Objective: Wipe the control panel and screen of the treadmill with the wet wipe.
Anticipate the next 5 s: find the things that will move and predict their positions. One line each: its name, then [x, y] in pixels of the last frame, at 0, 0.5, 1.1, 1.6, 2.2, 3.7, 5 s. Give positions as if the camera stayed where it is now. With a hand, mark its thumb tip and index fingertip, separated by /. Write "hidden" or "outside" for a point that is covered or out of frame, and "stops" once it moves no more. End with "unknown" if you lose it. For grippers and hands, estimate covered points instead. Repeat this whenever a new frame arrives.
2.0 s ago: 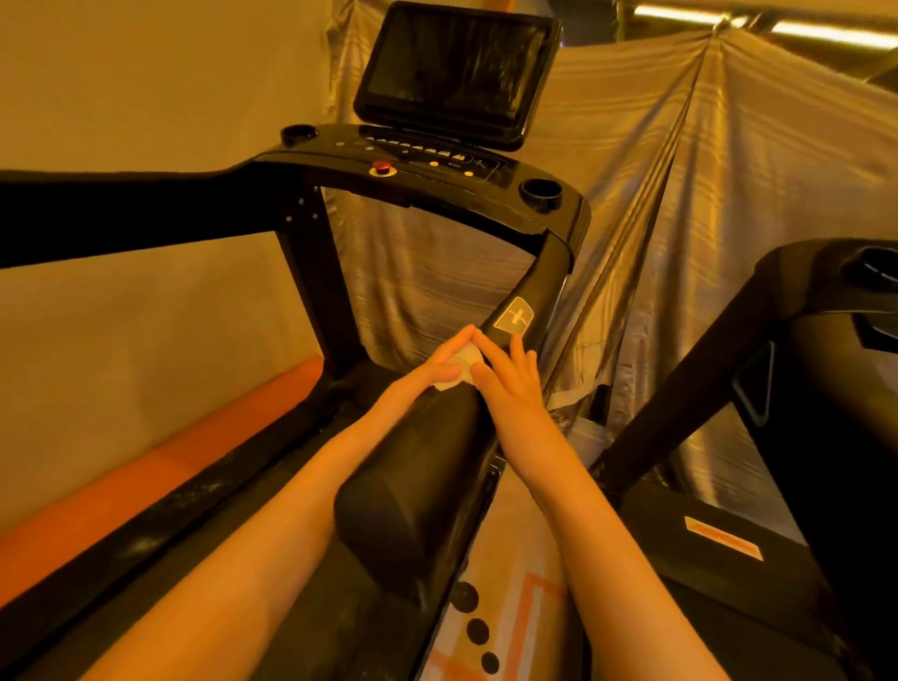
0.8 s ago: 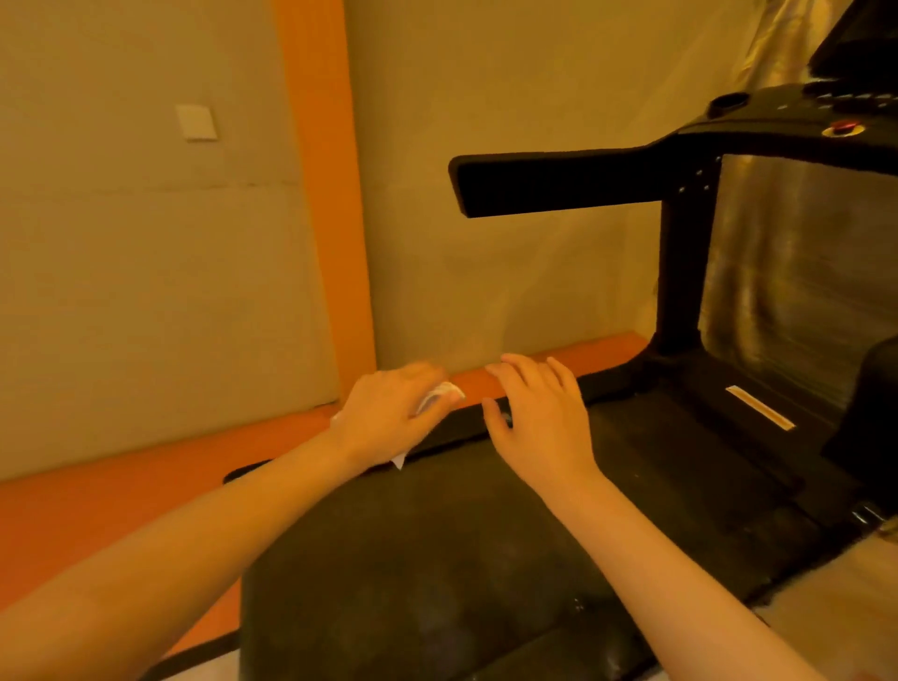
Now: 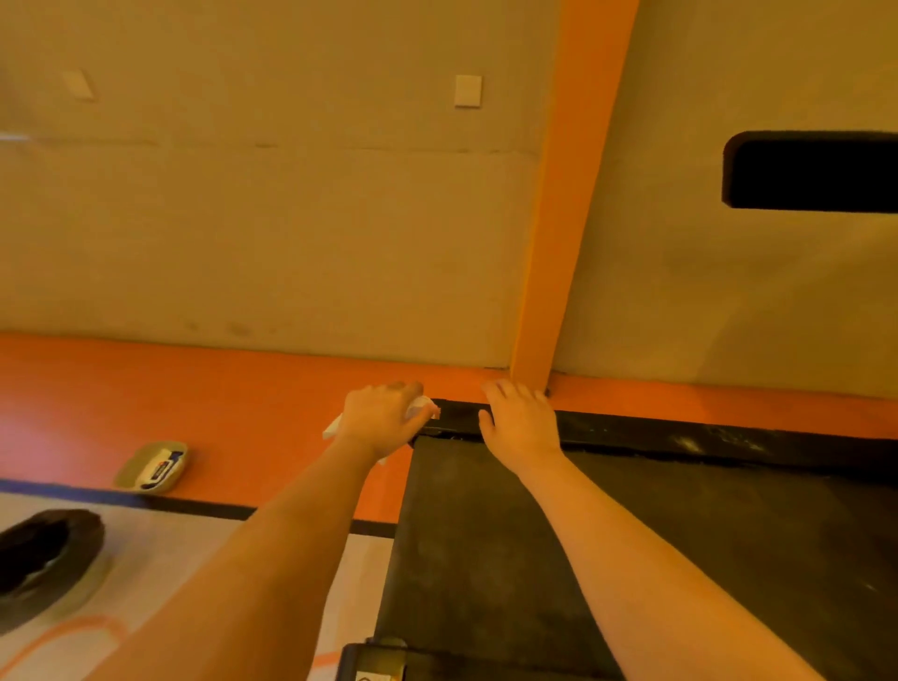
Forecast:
white wet wipe: [417, 407] [288, 369] [255, 330] [375, 228] [443, 199] [647, 145] outside
left hand: [434, 406]/[421, 390] [300, 366]/[293, 359] [260, 329]/[259, 323] [378, 227]/[373, 227] [441, 195]/[449, 201] [646, 139]/[654, 145] outside
right hand: [480, 403]/[481, 380] [328, 368]/[348, 356] [286, 331]/[309, 316] [395, 242]/[411, 235] [460, 208]/[468, 203] [645, 143]/[657, 132] outside

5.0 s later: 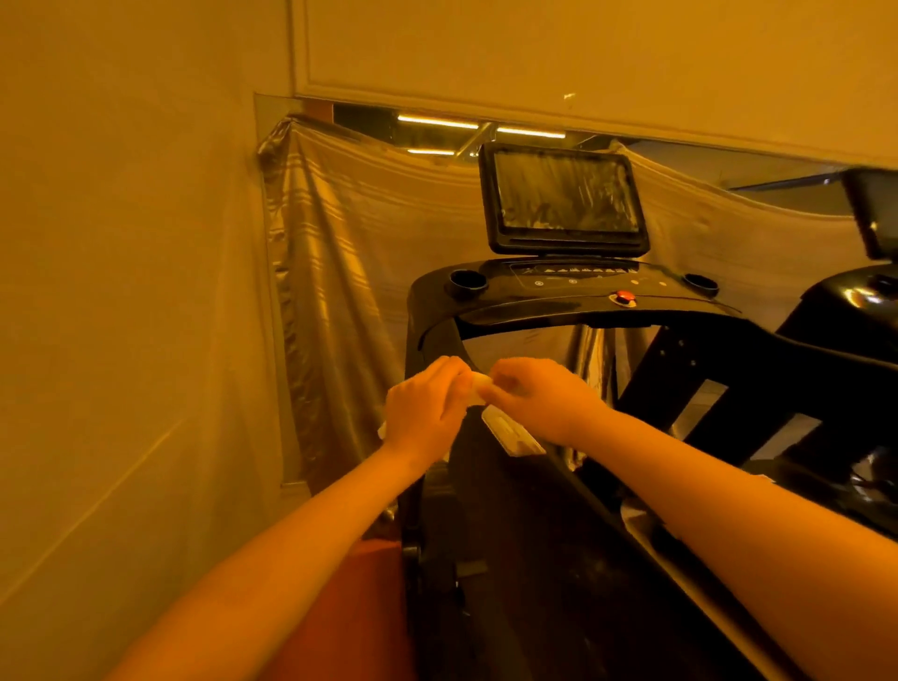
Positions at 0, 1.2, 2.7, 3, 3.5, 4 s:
white wet wipe: [474, 388] [430, 359] [452, 347] [452, 355] [444, 330] [439, 355]
left hand: [464, 367]/[467, 383] [426, 332]/[419, 323] [457, 352]/[470, 336] [460, 361]/[477, 349] [450, 335]/[458, 318] [446, 362]/[447, 344]
right hand: [473, 382]/[486, 396] [470, 333]/[469, 330] [446, 379]/[468, 351] [447, 386]/[467, 357] stops

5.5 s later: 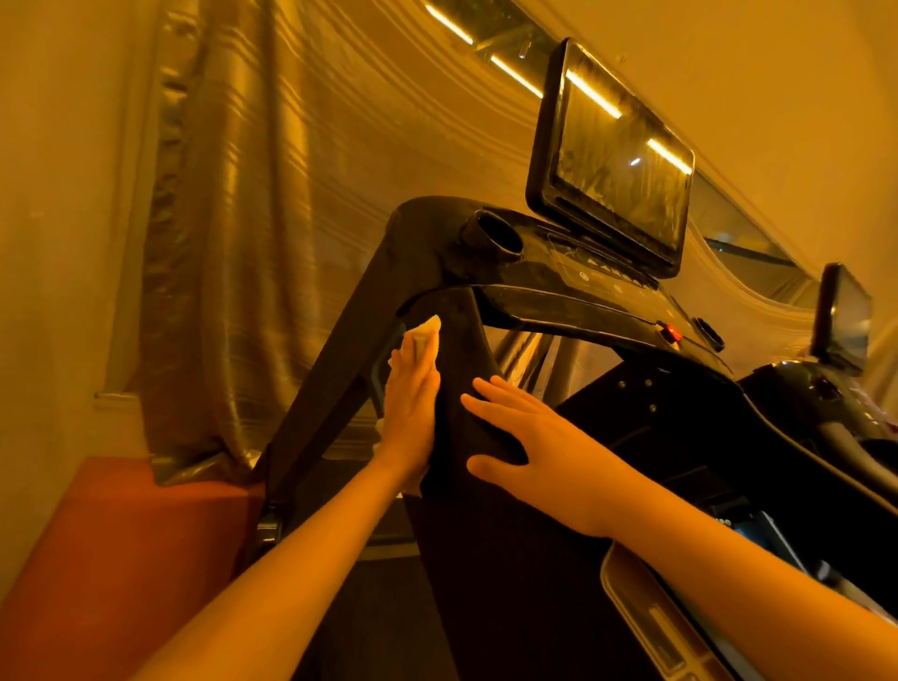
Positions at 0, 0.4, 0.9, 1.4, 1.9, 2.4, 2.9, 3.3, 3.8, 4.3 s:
white wet wipe: [417, 351] [412, 315] [385, 379] [385, 405] [368, 382] [379, 409] [397, 477] [415, 477] [461, 372] [459, 313]
left hand: [430, 364]/[426, 322] [418, 330]/[411, 297] [396, 388]/[384, 363] [396, 397]/[388, 371] [379, 361]/[380, 381] [388, 398]/[406, 398] [410, 458]/[415, 462] [436, 459]/[397, 452] [469, 374]/[471, 336] [467, 315]/[493, 279]
right hand: [459, 455]/[450, 379] [463, 459]/[454, 383] [465, 459]/[454, 384] [468, 458]/[456, 385] [469, 459]/[454, 384] [468, 459]/[454, 387] [469, 457]/[456, 390] [477, 450]/[458, 394] [484, 437]/[500, 367] [484, 437]/[507, 368]

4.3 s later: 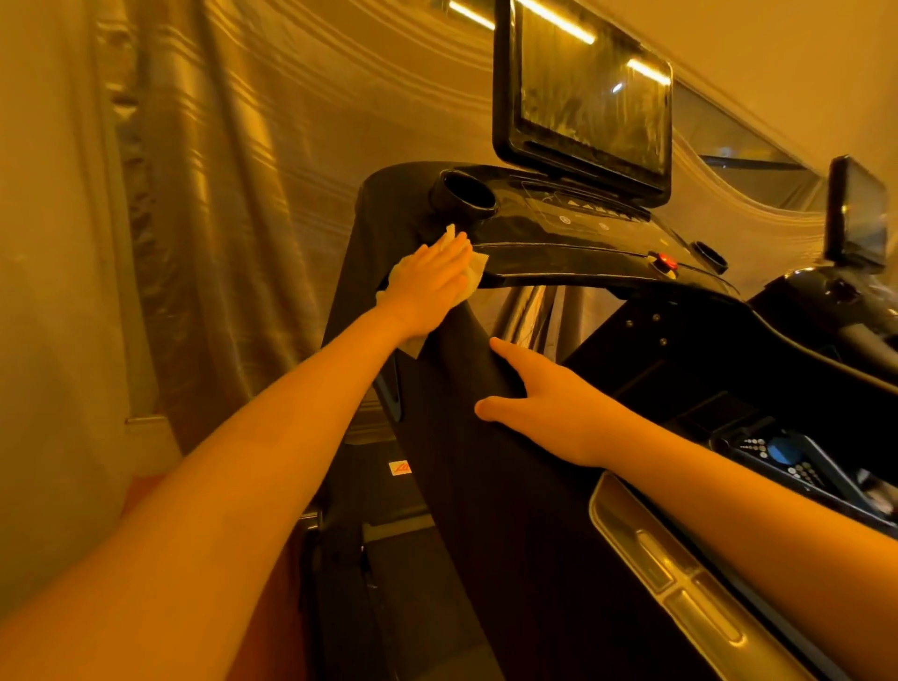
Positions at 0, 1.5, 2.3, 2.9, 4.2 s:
white wet wipe: [438, 281] [485, 408] [473, 387] [620, 570] [480, 381]
left hand: [446, 281]/[466, 240] [531, 381]/[551, 414] [521, 374]/[520, 392] [688, 545]/[711, 559] [501, 383]/[506, 349]
right hand: [469, 399]/[486, 327] [569, 519]/[584, 430] [580, 524]/[591, 429] [678, 636]/[653, 634] [591, 544]/[605, 431]

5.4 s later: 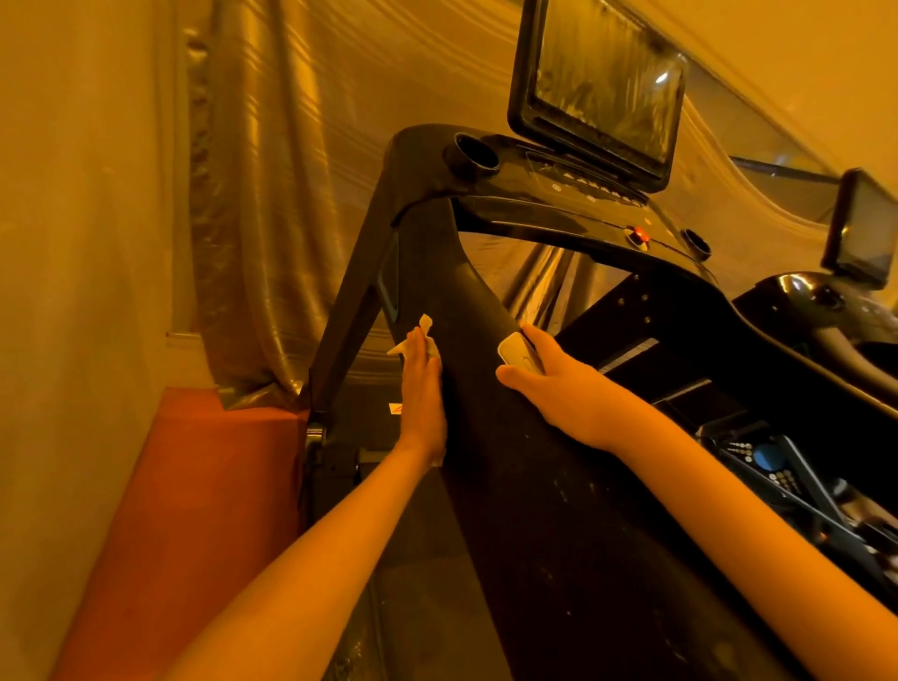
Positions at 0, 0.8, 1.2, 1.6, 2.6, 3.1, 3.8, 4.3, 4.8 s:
white wet wipe: [420, 344] [426, 402] [444, 448] [475, 440] [490, 326] [548, 413] [714, 610] [600, 455] [590, 472]
left hand: [438, 345]/[417, 324] [436, 388]/[419, 381] [464, 439]/[441, 419] [505, 453]/[468, 401] [518, 312]/[521, 332] [619, 423]/[617, 463] [796, 616]/[827, 671] [647, 441]/[651, 493] [662, 476]/[636, 509]
right hand: [492, 363]/[524, 317] [495, 357]/[523, 318] [495, 353]/[523, 316] [495, 353]/[524, 319] [538, 408]/[549, 365] [633, 504]/[611, 447] [694, 617]/[657, 555] [711, 592]/[661, 525] [737, 605]/[677, 534]

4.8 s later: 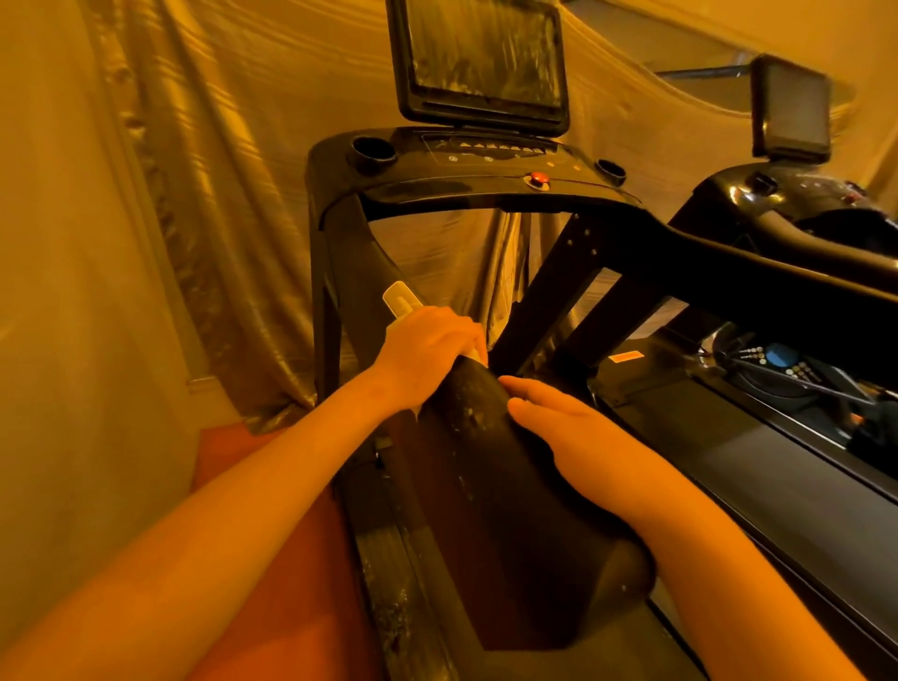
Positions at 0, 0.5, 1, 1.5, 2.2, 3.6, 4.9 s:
white wet wipe: [435, 354] [491, 417] [500, 409] [477, 386] [478, 375] [480, 386] [379, 401]
left hand: [477, 342]/[481, 374] [519, 381]/[530, 409] [505, 399]/[509, 395] [502, 359]/[496, 389] [476, 359]/[484, 363] [477, 353]/[508, 372] [422, 415]/[400, 376]
right hand: [504, 397]/[487, 374] [527, 441]/[517, 449] [528, 440]/[516, 452] [524, 399]/[533, 361] [530, 402]/[518, 395] [515, 409]/[510, 398] [451, 435]/[469, 353]

